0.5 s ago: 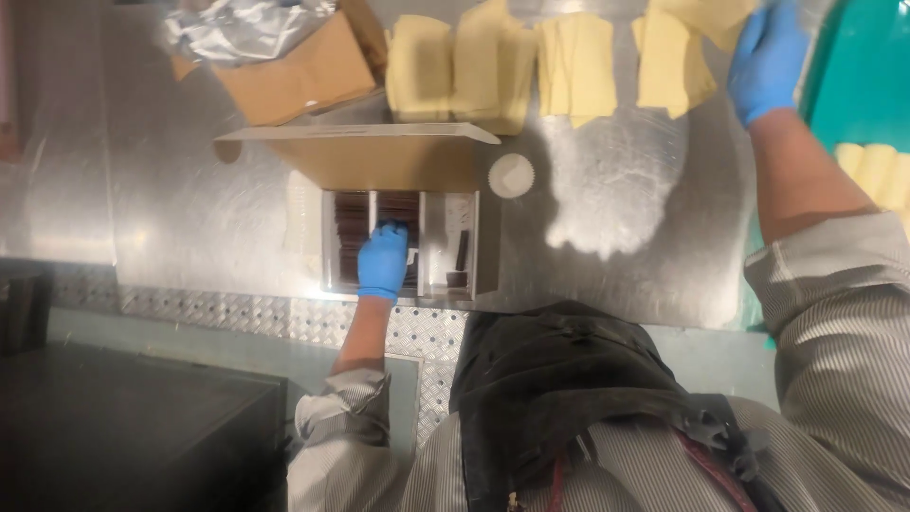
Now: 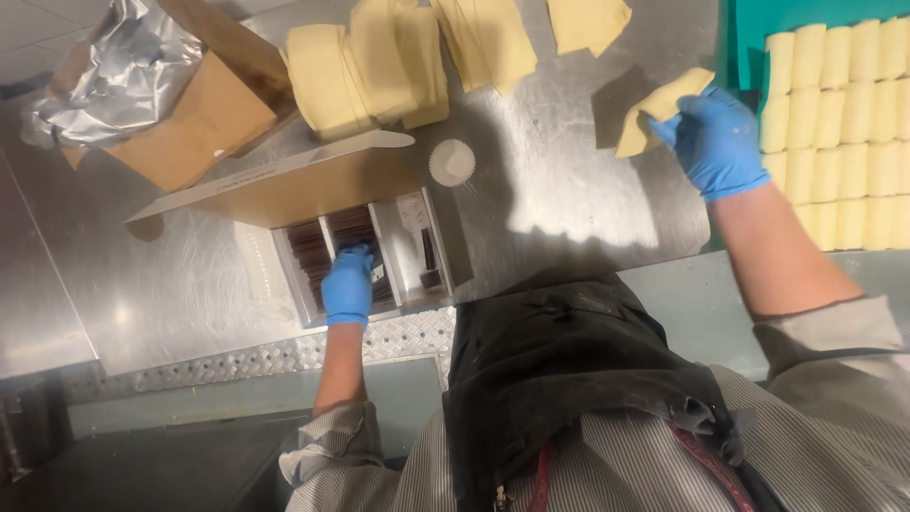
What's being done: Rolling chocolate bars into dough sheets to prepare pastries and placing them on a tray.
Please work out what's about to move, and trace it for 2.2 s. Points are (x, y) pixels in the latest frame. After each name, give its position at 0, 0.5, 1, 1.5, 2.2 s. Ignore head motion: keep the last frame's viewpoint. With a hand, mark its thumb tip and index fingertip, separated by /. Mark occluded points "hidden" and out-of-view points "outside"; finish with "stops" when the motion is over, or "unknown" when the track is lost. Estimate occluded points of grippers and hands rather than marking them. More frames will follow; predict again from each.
rectangular yellow dough sheet: (661, 110) (604, 136) (604, 136) (604, 136) (599, 128)
thin dark chocolate bar: hidden (505, 228) (556, 193) (551, 195) (548, 202)
left hand: (365, 258)/(360, 252) (481, 227)/(480, 223) (525, 212)/(513, 203) (537, 198)/(538, 191) (536, 211)/(531, 209)
right hand: (689, 102)/(686, 92) (590, 231)/(588, 220) (574, 192)/(566, 188) (569, 192)/(566, 186) (565, 205)/(571, 206)

